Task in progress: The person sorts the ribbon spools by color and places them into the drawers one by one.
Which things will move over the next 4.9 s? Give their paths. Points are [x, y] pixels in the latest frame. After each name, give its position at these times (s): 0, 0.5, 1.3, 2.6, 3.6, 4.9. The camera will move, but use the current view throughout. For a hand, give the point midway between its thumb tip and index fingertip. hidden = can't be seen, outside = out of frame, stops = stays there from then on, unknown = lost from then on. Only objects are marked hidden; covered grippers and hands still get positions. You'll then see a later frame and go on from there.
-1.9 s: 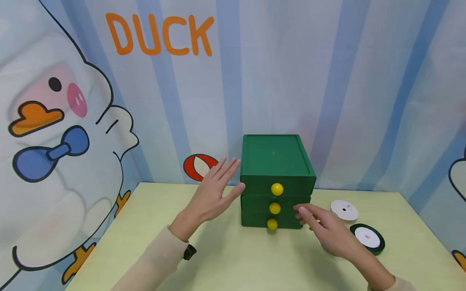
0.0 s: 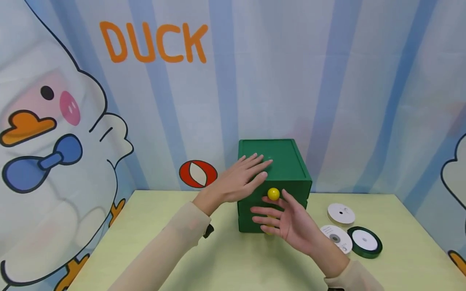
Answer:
green drawer with yellow knob: [275, 190] [275, 190] [275, 190] [275, 195] [277, 200] [279, 205]
right hand: [268, 190] [265, 190] [265, 190] [267, 199] [270, 208] [274, 220]

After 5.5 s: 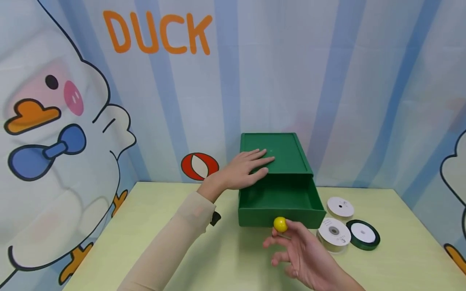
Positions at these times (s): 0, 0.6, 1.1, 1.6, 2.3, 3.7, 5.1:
right hand: [275, 221] [276, 222] [275, 225] [275, 227] [274, 228] [322, 224] [321, 218]

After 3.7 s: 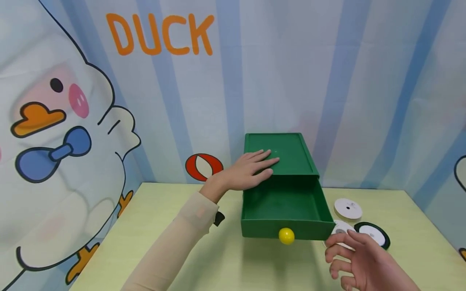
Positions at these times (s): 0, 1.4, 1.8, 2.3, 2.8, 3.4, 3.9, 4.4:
wide white ribbon spool: [341, 231] [341, 231] [341, 231] [341, 231] [341, 234] [340, 231] [345, 224] [354, 208]
right hand: [328, 228] [327, 221] [326, 229] [326, 235] [326, 234] [329, 230] [333, 227] [346, 211]

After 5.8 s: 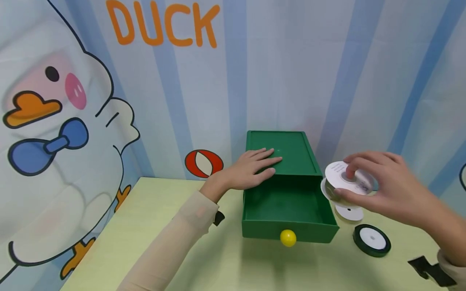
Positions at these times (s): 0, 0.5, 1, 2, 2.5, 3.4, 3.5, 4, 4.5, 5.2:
wide white ribbon spool: [347, 183] [325, 182] [304, 190] [284, 202] [284, 203] stops
right hand: [335, 185] [316, 187] [294, 194] [277, 203] [277, 205] [277, 214] [276, 213] [277, 213] [292, 210] [290, 242]

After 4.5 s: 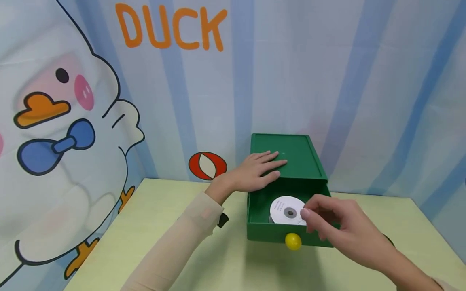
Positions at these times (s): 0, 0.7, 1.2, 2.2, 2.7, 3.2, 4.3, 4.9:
green drawer with yellow knob: [293, 213] [293, 213] [293, 212] [293, 211] [292, 205] [290, 199] [287, 191] [287, 188]
right hand: [298, 213] [294, 246] [288, 247] [281, 240] [282, 227] [281, 212] [278, 195] [277, 191]

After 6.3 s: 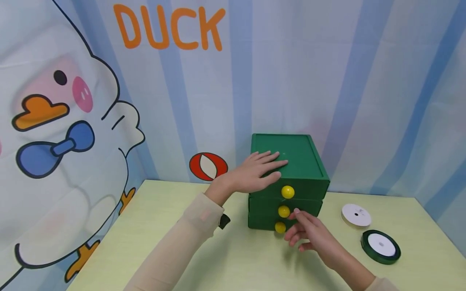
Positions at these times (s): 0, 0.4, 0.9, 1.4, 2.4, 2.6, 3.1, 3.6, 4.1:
green drawer with yellow knob: [285, 209] [285, 209] [285, 208] [286, 209] [289, 219] [289, 221] [291, 226] [291, 229] [292, 231]
right hand: [285, 208] [280, 207] [273, 208] [276, 210] [277, 228] [277, 233] [279, 242] [280, 247] [281, 253]

